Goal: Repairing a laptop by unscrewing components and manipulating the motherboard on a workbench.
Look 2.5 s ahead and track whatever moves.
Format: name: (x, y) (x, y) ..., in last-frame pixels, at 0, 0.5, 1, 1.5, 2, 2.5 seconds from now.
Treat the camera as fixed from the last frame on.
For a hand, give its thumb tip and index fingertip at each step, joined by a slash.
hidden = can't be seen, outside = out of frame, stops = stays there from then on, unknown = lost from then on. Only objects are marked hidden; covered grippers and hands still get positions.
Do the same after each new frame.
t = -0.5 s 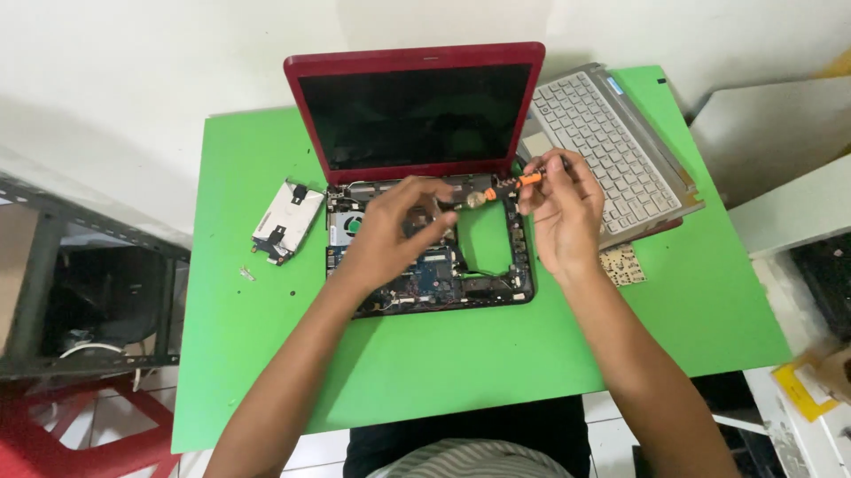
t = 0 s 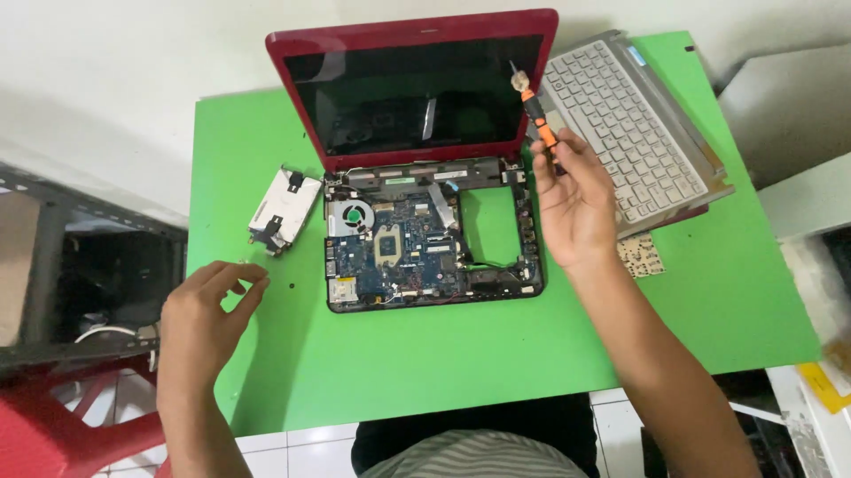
orange and black screwdriver: (537, 117) (523, 156) (520, 159) (505, 171) (466, 204) (465, 208)
tiny black screw: (291, 285) (291, 285) (322, 262) (358, 236) (398, 206) (401, 212)
left hand: (267, 282)/(267, 275) (274, 296)/(273, 291) (292, 289)/(288, 288) (330, 240)/(335, 239) (394, 212)/(406, 220) (393, 212)/(409, 218)
right hand: (569, 149)/(565, 138) (562, 150)/(556, 144) (568, 149)/(558, 143) (551, 158)/(538, 153) (510, 206)/(504, 196) (506, 209)/(500, 199)

